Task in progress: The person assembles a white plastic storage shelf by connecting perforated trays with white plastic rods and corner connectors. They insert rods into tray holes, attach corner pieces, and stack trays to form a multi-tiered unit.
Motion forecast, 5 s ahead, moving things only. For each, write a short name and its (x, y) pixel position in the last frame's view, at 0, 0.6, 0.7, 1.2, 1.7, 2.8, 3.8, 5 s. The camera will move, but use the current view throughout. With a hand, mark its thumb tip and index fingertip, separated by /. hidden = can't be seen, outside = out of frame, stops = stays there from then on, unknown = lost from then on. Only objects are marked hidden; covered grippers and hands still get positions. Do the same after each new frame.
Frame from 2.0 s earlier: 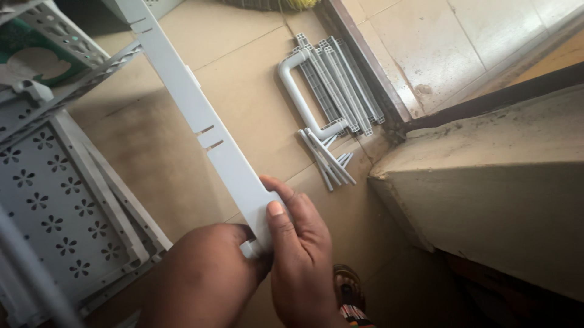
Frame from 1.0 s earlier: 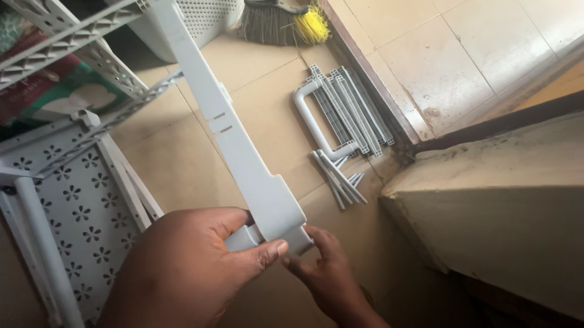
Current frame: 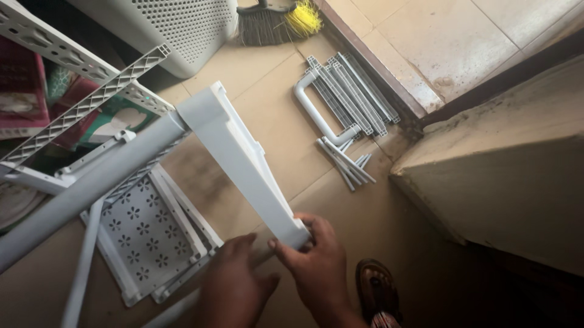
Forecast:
white shelf frame with perforated tray and posts: (237, 164) (234, 155) (236, 154) (253, 153) (256, 147) (284, 125) (287, 126) (279, 117)
left hand: (273, 274)/(255, 235) (279, 247)/(274, 243) (278, 254)/(267, 245) (274, 239)/(250, 232) (285, 232)/(259, 231) (281, 237)/(272, 231) (241, 188)/(251, 170) (319, 206)/(296, 193)
right hand: (273, 242)/(289, 219) (268, 236)/(283, 211) (266, 236)/(280, 211) (291, 231)/(290, 213) (311, 212)/(293, 203) (306, 201)/(314, 188) (282, 235)/(301, 207) (291, 223)/(299, 203)

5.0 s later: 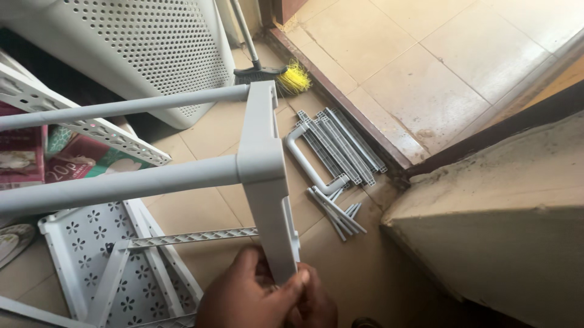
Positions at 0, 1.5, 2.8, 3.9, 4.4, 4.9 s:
white shelf frame with perforated tray and posts: (266, 178) (256, 184) (228, 213) (211, 227) (199, 232) (190, 230)
left hand: (301, 276)/(280, 258) (245, 147)/(233, 157) outside outside outside outside
right hand: (275, 289)/(285, 265) (316, 310)/(326, 277) (256, 304)/(272, 265) outside/(247, 285) (236, 322)/(239, 295) (231, 316)/(233, 296)

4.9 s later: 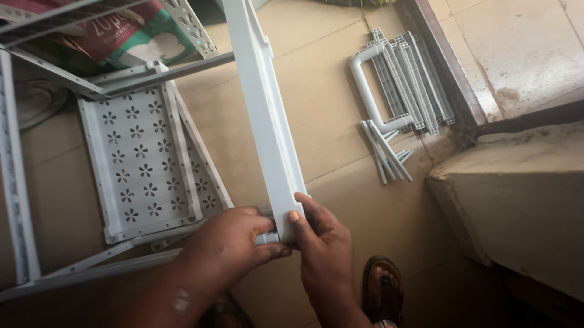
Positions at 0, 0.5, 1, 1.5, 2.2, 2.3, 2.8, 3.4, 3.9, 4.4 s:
white shelf frame with perforated tray and posts: (265, 118) (263, 119) (265, 121) (266, 120) (262, 120) (269, 120) (284, 104) (263, 100) (264, 89) (267, 92)
left hand: (290, 255)/(271, 239) (286, 257)/(273, 240) (259, 262)/(253, 247) (278, 246)/(267, 242) (260, 266)/(255, 244) (274, 261)/(276, 243) (318, 238)/(295, 217) (273, 221)/(267, 200) (289, 268)/(269, 219) (245, 185)/(260, 173)
right hand: (295, 215)/(294, 199) (289, 215)/(289, 200) (289, 214)/(290, 198) (261, 234)/(283, 197) (418, 172)/(381, 162) (409, 156)/(380, 147) (343, 167)/(319, 161) (286, 213)/(303, 187) (278, 208)/(305, 179) (306, 228)/(330, 191)

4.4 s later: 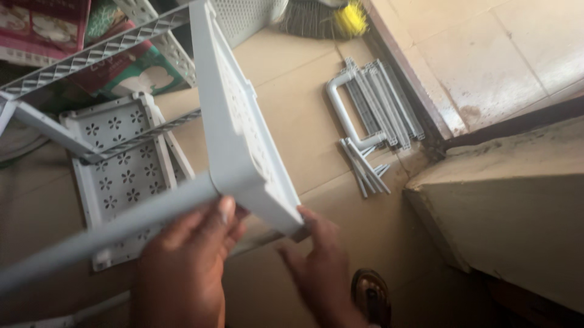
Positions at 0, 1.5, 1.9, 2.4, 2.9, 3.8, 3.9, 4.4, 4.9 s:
white shelf frame with perforated tray and posts: (239, 123) (295, 136) (299, 132) (290, 133) (290, 135) (287, 140) (292, 140) (295, 154) (331, 146)
left hand: (221, 207)/(235, 195) (284, 243)/(261, 233) (294, 246)/(268, 235) (277, 258)/(258, 234) (275, 254)/(260, 232) (297, 262)/(280, 225) (292, 257)/(275, 219) (281, 288)/(265, 262) (299, 283)/(291, 258)
right hand: (280, 245)/(300, 208) (295, 215)/(319, 201) (310, 204)/(312, 197) (329, 202)/(306, 189) (414, 157)/(371, 144) (286, 192)/(292, 177) (290, 194)/(294, 181) (294, 219)/(295, 192) (346, 233)/(348, 221)

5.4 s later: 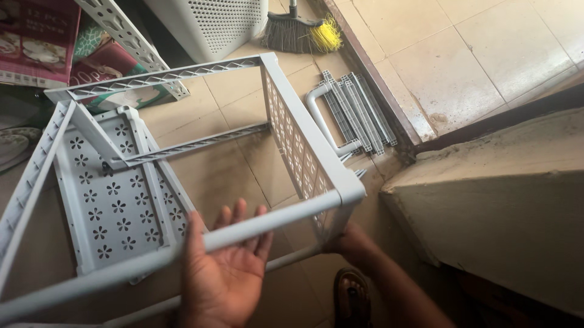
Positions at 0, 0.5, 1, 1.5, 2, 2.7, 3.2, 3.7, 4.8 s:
white shelf frame with perforated tray and posts: (301, 146) (300, 153) (292, 156) (229, 159) (84, 208) (79, 248) (72, 244) (73, 238) (145, 193)
white tray with flower perforations: (109, 196) (109, 196) (109, 196) (109, 196) (109, 196) (109, 196) (89, 198) (138, 191) (258, 160)
white tray with flower perforations: (175, 205) (175, 205) (175, 205) (175, 205) (175, 205) (175, 205) (175, 205) (195, 247) (295, 230)
left hand: (196, 221)/(226, 217) (247, 245)/(252, 245) (233, 265)/(239, 259) (254, 191)/(210, 191) (122, 251)/(109, 242) (117, 279)/(108, 280) (120, 287)/(112, 280) (111, 279)/(98, 266) (154, 231)/(160, 236)
right hand: (324, 246)/(323, 239) (326, 196)/(327, 195) (317, 224)/(315, 210) (259, 265)/(263, 235) outside/(145, 300) (175, 212)/(195, 198) (164, 223)/(189, 188) (214, 206)/(220, 191) (173, 248)/(170, 241)

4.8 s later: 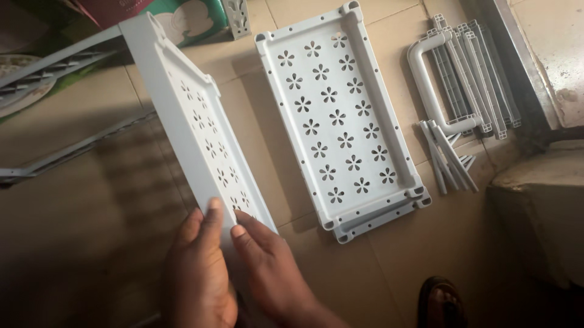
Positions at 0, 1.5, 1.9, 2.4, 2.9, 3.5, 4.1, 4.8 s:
white shelf frame with perforated tray and posts: (196, 137) (206, 175) stops
white U-shaped handle: (426, 88) (426, 88) (426, 88) (426, 88) (426, 88) (426, 88) (426, 88) (420, 79)
thin white plastic rod: (454, 157) (454, 157) (454, 157) (454, 157) (454, 157) (454, 157) (510, 160) outside
left hand: (208, 200)/(210, 207) (229, 212)/(267, 188) (270, 208)/(297, 194) (341, 205)/(356, 196) (499, 169)/(482, 172) (468, 145)/(455, 128) (436, 167)/(437, 150) (460, 137)/(464, 127)
right hand: (236, 231)/(226, 217) (417, 215)/(373, 209) (480, 256)/(422, 251) (501, 239)/(442, 236) (556, 220)/(509, 203) outside/(563, 208) outside/(568, 201) outside/(553, 200)

